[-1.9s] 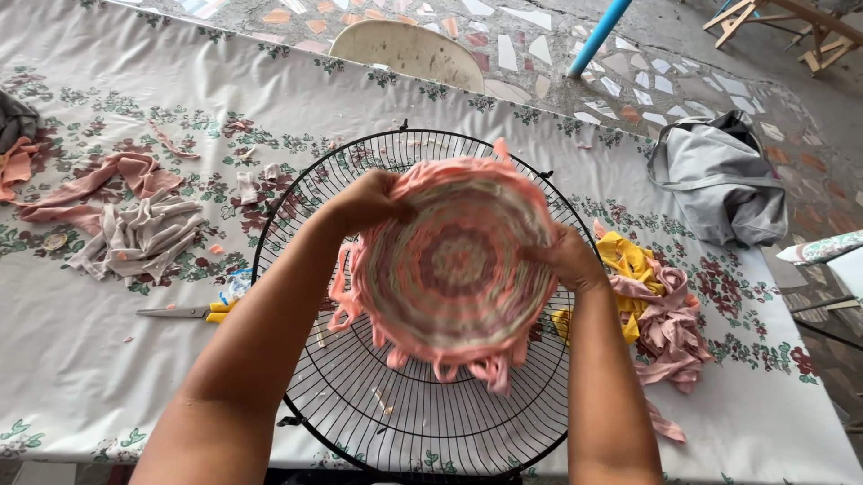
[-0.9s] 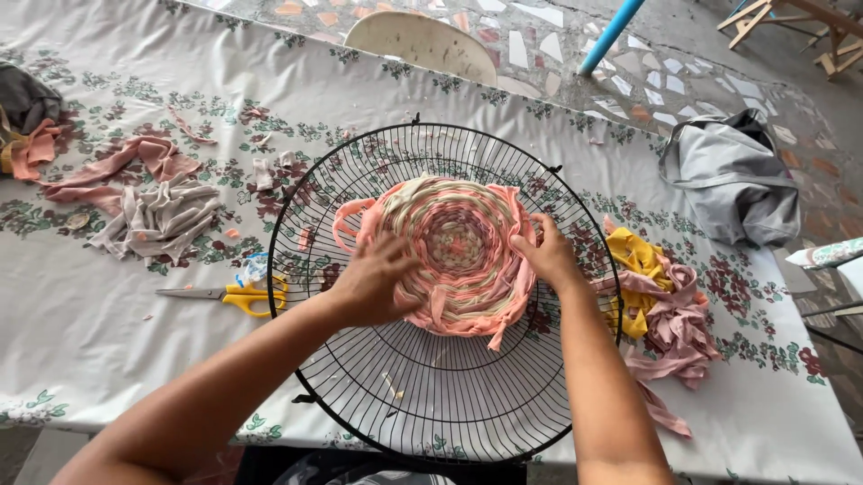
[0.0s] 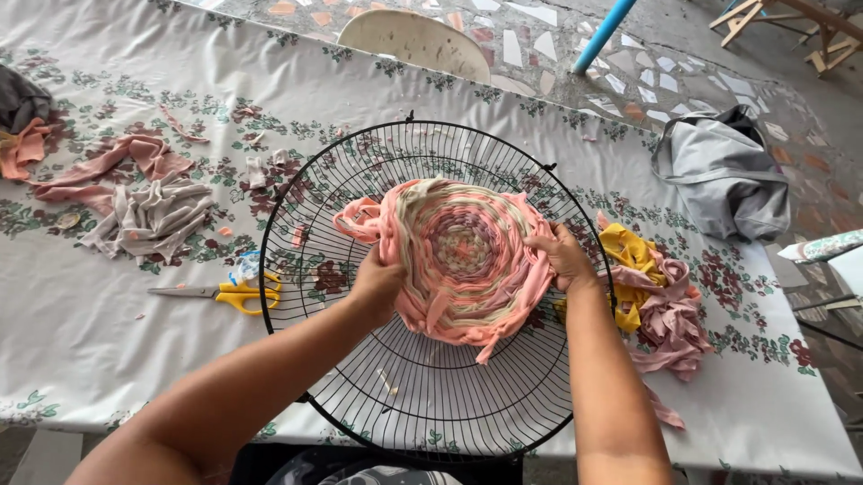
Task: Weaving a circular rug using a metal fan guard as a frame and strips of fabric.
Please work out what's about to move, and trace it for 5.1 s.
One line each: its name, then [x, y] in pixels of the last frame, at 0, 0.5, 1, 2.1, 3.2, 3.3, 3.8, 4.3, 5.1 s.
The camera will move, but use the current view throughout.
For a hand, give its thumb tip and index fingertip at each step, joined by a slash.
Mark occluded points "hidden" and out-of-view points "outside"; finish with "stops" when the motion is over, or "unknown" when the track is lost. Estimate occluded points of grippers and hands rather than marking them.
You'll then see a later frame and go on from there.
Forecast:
round woven pink and cream rug: [461, 252] [461, 235] [460, 242] [462, 236] [462, 237] [464, 239] [464, 233] stops
left hand: [413, 271]/[401, 241] [400, 217]/[403, 198] [413, 269]/[412, 273] [425, 303]/[424, 303] [468, 298]/[478, 278] [472, 316]/[483, 297] [403, 282]/[414, 280] [405, 285]/[409, 284] [414, 285]/[416, 278]
right hand: [526, 242]/[543, 226] [530, 248]/[545, 260] [485, 305]/[482, 294] [503, 318]/[500, 315] [483, 298]/[488, 277] [496, 288]/[489, 261] [502, 297]/[494, 286] [462, 316]/[455, 311] [457, 301]/[442, 299]

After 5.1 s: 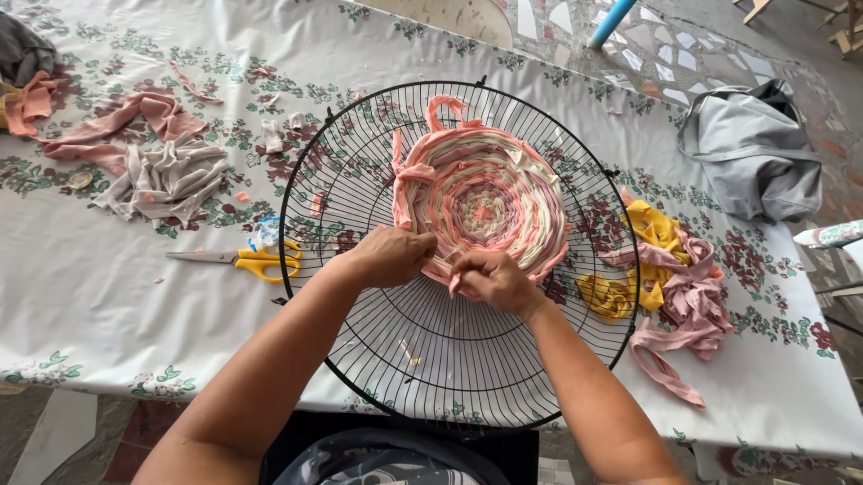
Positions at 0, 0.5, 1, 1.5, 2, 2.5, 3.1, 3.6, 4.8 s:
left hand: [421, 261]/[423, 254] [421, 269]/[424, 263] [417, 259]/[427, 256] [418, 252]/[428, 246] [427, 261]/[436, 256] [419, 273]/[433, 245] [424, 258]/[435, 254] [427, 262]/[435, 255] [392, 258]/[396, 257]
right hand: [465, 278]/[450, 275] [436, 303]/[433, 296] [438, 283]/[440, 265] [440, 284]/[445, 278] [427, 283]/[433, 276] [424, 280]/[434, 246] [434, 263]/[440, 259] [438, 262]/[445, 258] [460, 275]/[457, 262]

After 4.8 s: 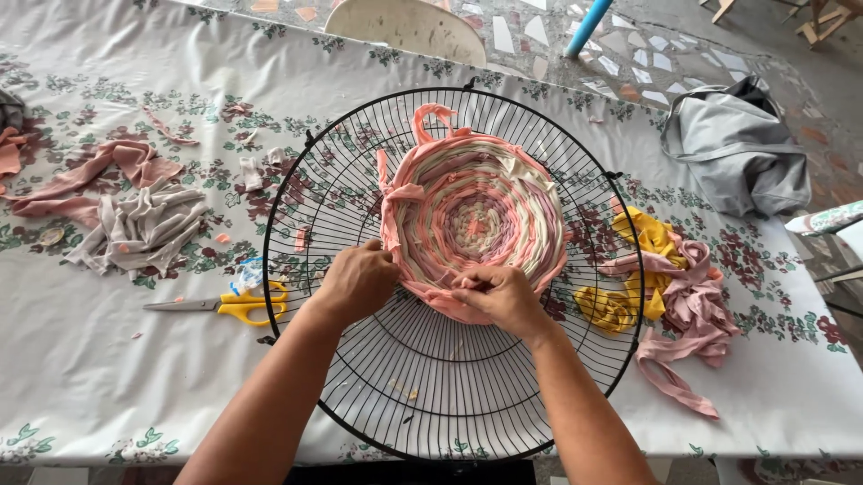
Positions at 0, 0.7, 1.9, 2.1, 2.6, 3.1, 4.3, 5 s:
left hand: [384, 283]/[388, 281] [402, 300]/[410, 298] [424, 318]/[430, 320] [424, 321]/[430, 314] [433, 309]/[439, 302] [427, 311]/[434, 308] [424, 296]/[443, 283] [433, 292]/[429, 291]
right hand: [456, 295]/[452, 282] [461, 308]/[458, 303] [440, 313]/[442, 309] [439, 309]/[442, 313] [450, 313]/[438, 312] [444, 317]/[440, 312] [443, 293]/[439, 281] [437, 285]/[438, 270]

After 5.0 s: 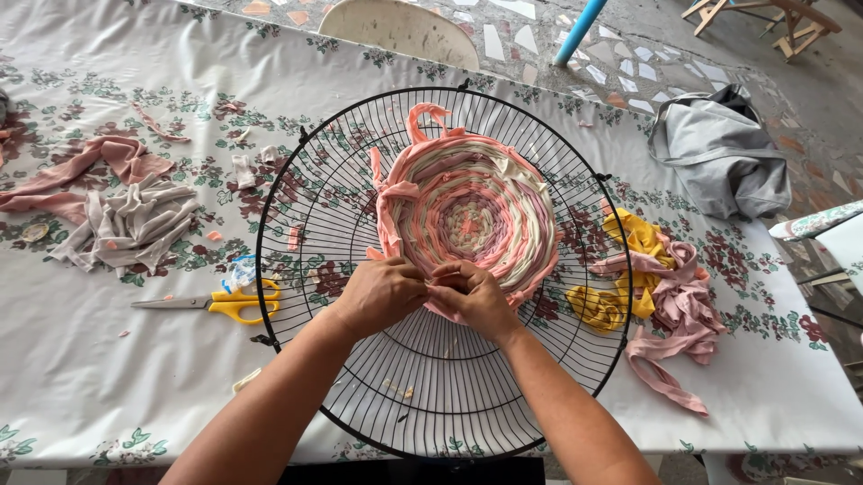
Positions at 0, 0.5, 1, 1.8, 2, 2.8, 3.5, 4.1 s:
left hand: [424, 297]/[419, 296] [423, 291]/[422, 288] [428, 287]/[426, 282] [417, 282]/[408, 281] [415, 285]/[409, 291] [410, 270]/[415, 274] [424, 279]/[413, 288] [412, 295]/[404, 288]
right hand: [428, 290]/[429, 275] [441, 286]/[442, 267] [429, 289]/[431, 276] [429, 284]/[425, 275] [430, 282]/[427, 268] [424, 286]/[421, 260] [423, 292]/[423, 263] [422, 292]/[412, 280]

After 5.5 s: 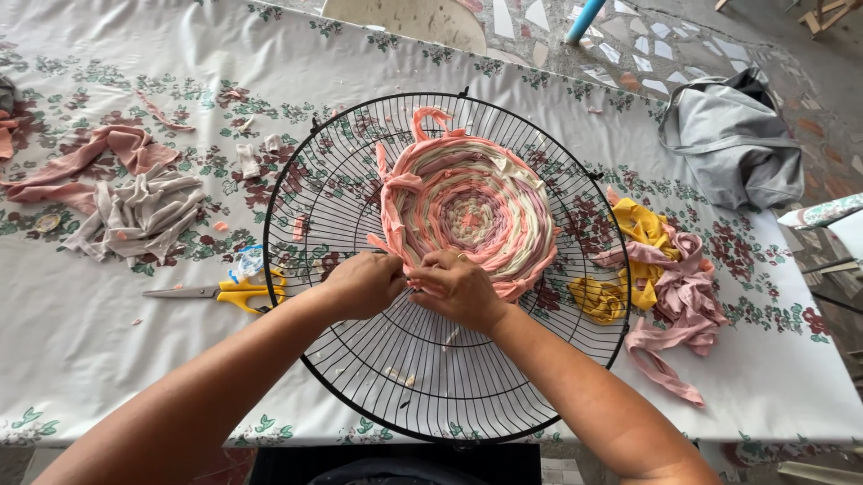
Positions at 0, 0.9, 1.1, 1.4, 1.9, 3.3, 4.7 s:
left hand: [403, 281]/[390, 284] [393, 291]/[415, 255] [397, 267]/[411, 261] [388, 267]/[396, 265] [386, 261]/[405, 256] [407, 304]/[447, 254] [415, 271]/[433, 274]
right hand: [411, 296]/[412, 279] [441, 292]/[437, 280] [435, 302]/[426, 282] [440, 297]/[423, 284] [451, 300]/[435, 290] [520, 255]/[497, 233] [450, 286]/[451, 269]

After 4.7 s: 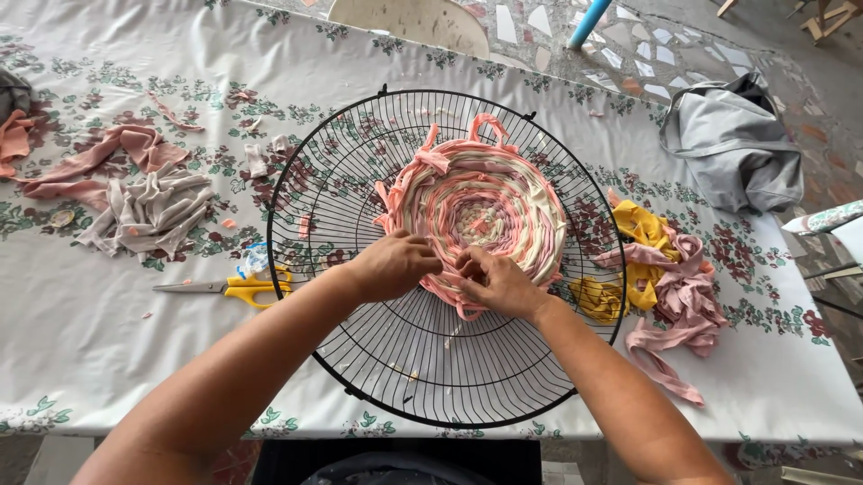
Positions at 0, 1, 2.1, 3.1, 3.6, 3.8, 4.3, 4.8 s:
left hand: [420, 271]/[438, 274] [397, 259]/[406, 262] [443, 307]/[453, 311] [408, 274]/[405, 279] [376, 271]/[375, 263] [379, 277]/[384, 273] [386, 263]/[393, 259] [391, 268]/[391, 264]
right hand: [455, 285]/[456, 269] [452, 299]/[441, 276] [472, 289]/[461, 292] [447, 310]/[446, 309] [444, 323]/[448, 316] [436, 318]/[443, 314] [395, 290]/[387, 292] [432, 249]/[427, 246]

